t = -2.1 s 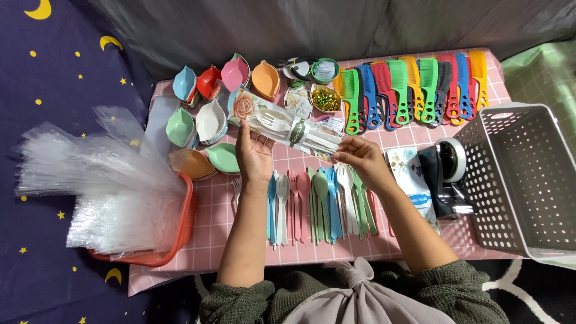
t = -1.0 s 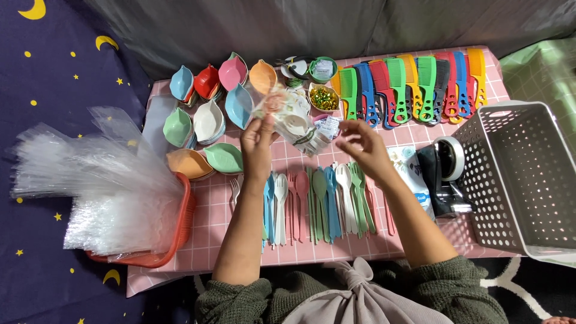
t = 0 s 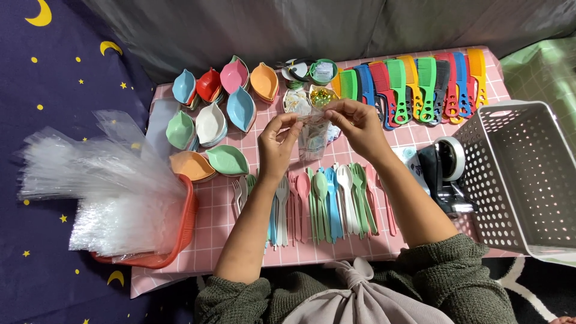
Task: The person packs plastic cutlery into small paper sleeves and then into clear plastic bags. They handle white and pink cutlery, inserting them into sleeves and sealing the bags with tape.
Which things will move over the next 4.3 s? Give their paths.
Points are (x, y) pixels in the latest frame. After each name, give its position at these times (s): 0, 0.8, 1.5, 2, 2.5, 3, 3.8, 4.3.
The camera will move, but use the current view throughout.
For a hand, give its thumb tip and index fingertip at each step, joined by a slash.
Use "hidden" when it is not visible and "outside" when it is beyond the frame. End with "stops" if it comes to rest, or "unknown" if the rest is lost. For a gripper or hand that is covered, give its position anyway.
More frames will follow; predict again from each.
clear bag of white cutlery with rose-print card: (313, 133) (279, 255) (323, 138) (326, 137) (330, 139) (326, 139) (353, 129) (348, 129)
left hand: (300, 122)/(300, 115) (266, 115)/(279, 108) (313, 126)/(316, 122) (309, 118)/(311, 115) (316, 126)/(321, 120) (309, 130)/(315, 123) (332, 126)/(337, 125) (330, 125)/(329, 123)
right hand: (322, 113)/(320, 109) (295, 212)/(295, 210) (337, 122)/(336, 118) (344, 115)/(350, 105) (351, 129)/(348, 118) (345, 133)/(345, 127) (360, 135)/(362, 129) (360, 114)/(360, 112)

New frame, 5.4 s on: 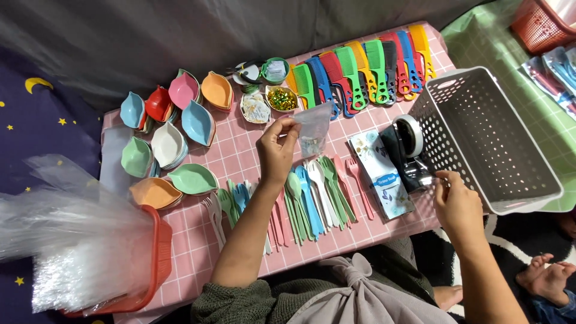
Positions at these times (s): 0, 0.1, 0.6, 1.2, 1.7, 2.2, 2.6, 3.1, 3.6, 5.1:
clear bag of white cutlery with rose-print card: (312, 131) (314, 130) (314, 130) (312, 131) (314, 131) (311, 130) (304, 127) (301, 128) (303, 128) (279, 139)
strip of clear tape: (430, 177) (432, 176) (429, 175) (430, 180) (430, 183) (413, 197) (362, 147) (305, 124) (302, 118) hidden
left hand: (298, 127)/(297, 122) (299, 127)/(298, 123) (298, 128)/(297, 123) (296, 129)/(295, 123) (298, 129)/(297, 124) (296, 128)/(295, 123) (289, 125)/(289, 123) (287, 125)/(287, 123) (291, 127)/(292, 124) (220, 122)/(250, 104)
right hand: (440, 185)/(438, 176) (442, 180)/(441, 171) (438, 175)/(434, 176) (438, 180)/(435, 186) (432, 187)/(429, 193) (420, 198)/(420, 201) (365, 151)/(363, 152) (306, 119)/(308, 120) (299, 115)/(305, 115) (314, 164)/(309, 158)

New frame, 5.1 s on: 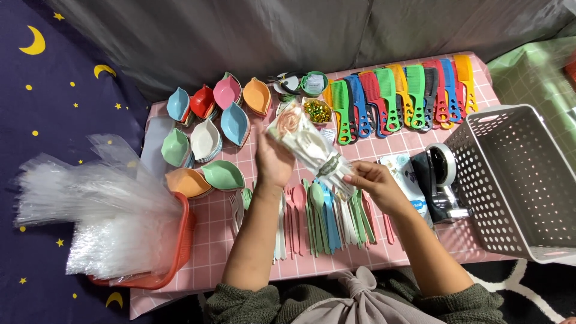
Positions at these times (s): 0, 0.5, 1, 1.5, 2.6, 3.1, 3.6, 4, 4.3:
clear bag of white cutlery with rose-print card: (312, 150) (312, 152) (312, 152) (312, 153) (310, 166) (309, 168) (311, 170) (315, 173) (315, 176)
left hand: (260, 126)/(289, 114) (276, 138)/(277, 130) (274, 139)/(276, 130) (275, 140)/(280, 131) (278, 142)/(281, 144) (274, 145)/(278, 144) (280, 146)/(280, 144) (279, 144)/(280, 140) (274, 139)/(282, 146)
right hand: (343, 179)/(338, 173) (353, 189)/(349, 172) (352, 195)/(349, 173) (347, 203)/(348, 171) (339, 211)/(340, 175) (342, 201)/(335, 191) (344, 202)/(337, 194) (349, 197)/(344, 193) (352, 197)/(348, 193)

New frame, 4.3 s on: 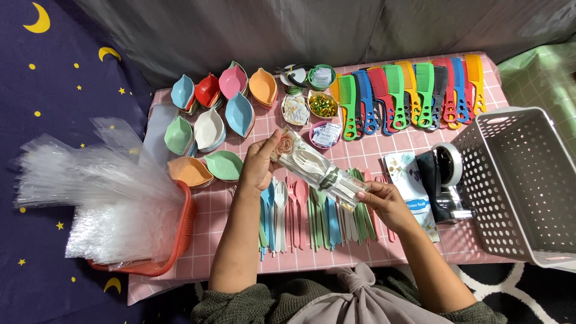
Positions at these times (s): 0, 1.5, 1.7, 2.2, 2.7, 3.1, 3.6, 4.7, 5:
clear bag of white cutlery with rose-print card: (319, 171) (331, 164) (346, 175) (452, 146) (546, 119) (542, 124) (525, 126) stops
blue floral Terima Kasih paper sleeve: (411, 194) (411, 194) (411, 194) (411, 194) (411, 194) (411, 194) (411, 194) (411, 194) (397, 187)
left hand: (279, 131)/(287, 139) (289, 137)/(296, 141) (323, 148)/(332, 152) (315, 177)/(322, 157) (217, 215)/(226, 216) (218, 215)/(227, 217) (218, 214)/(228, 215) (219, 216)/(229, 218) (294, 203)/(302, 193)
right hand: (355, 194)/(351, 189) (363, 197)/(359, 191) (382, 170)/(379, 151) unknown

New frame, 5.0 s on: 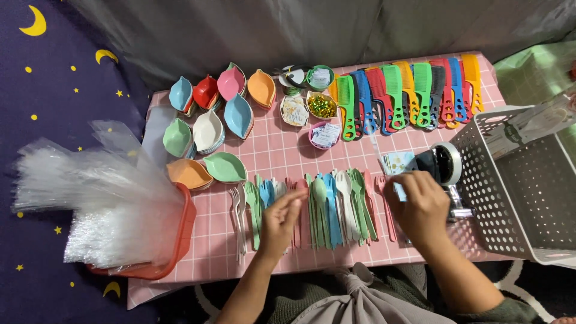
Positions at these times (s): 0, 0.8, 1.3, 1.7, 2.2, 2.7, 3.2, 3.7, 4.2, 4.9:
blue floral Terima Kasih paper sleeve: (402, 184) (325, 166) (340, 189) (339, 192) (314, 152) (303, 162) (312, 183) (313, 185) (303, 186) (329, 179)
left hand: (296, 203)/(304, 193) (323, 184)/(324, 194) (333, 192)/(329, 200) (311, 167)/(316, 175) (278, 146)/(286, 153) (264, 139)/(272, 128) (293, 149)/(305, 147) (325, 155)/(337, 164) (310, 174)/(316, 154) (106, 183)/(85, 182)
right hand: (389, 180)/(392, 184) (344, 185)/(346, 191) (345, 194)/(350, 204) (344, 191)/(348, 200) (350, 181)/(348, 185) (341, 190)/(337, 188) (328, 197)/(329, 181) (322, 182)/(328, 189) (329, 180)/(332, 186) (348, 176)/(350, 177)

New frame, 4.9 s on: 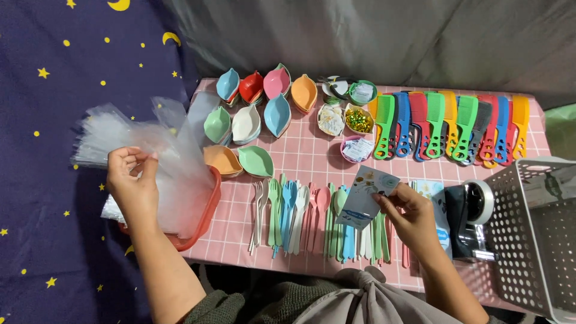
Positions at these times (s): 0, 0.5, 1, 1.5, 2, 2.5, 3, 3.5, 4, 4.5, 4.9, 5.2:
blue floral Terima Kasih paper sleeve: (365, 197) (325, 264) (309, 287) (432, 180) (457, 96) (432, 82) (406, 87) (389, 90) (372, 104) (373, 122) (377, 125) (365, 140)
empty clear plastic bag: (162, 162) (166, 168) (168, 177) (271, 207) (342, 194) (344, 201) (346, 200) (349, 194) (351, 195) (346, 197) (343, 196) (342, 199)
left hand: (154, 156)/(137, 152) (146, 160)/(147, 157) (147, 162)/(144, 164) (253, 188)/(242, 182) (341, 176)/(338, 165) (348, 173)/(351, 162) (354, 174)/(355, 160) (355, 168)/(359, 158) (356, 166)/(361, 162) (334, 142)/(374, 156) (332, 149)/(364, 148) (327, 149)/(359, 145)
right hand: (375, 197)/(377, 198) (331, 270)/(333, 293) (315, 292)/(317, 299) (442, 186)/(446, 176) (517, 42)/(515, 74) (478, 23)/(480, 59) (439, 31)/(443, 61) (412, 52)/(409, 46) (371, 111)/(381, 85) (365, 141)/(368, 105) (368, 143)/(373, 107) (360, 154)/(360, 123)

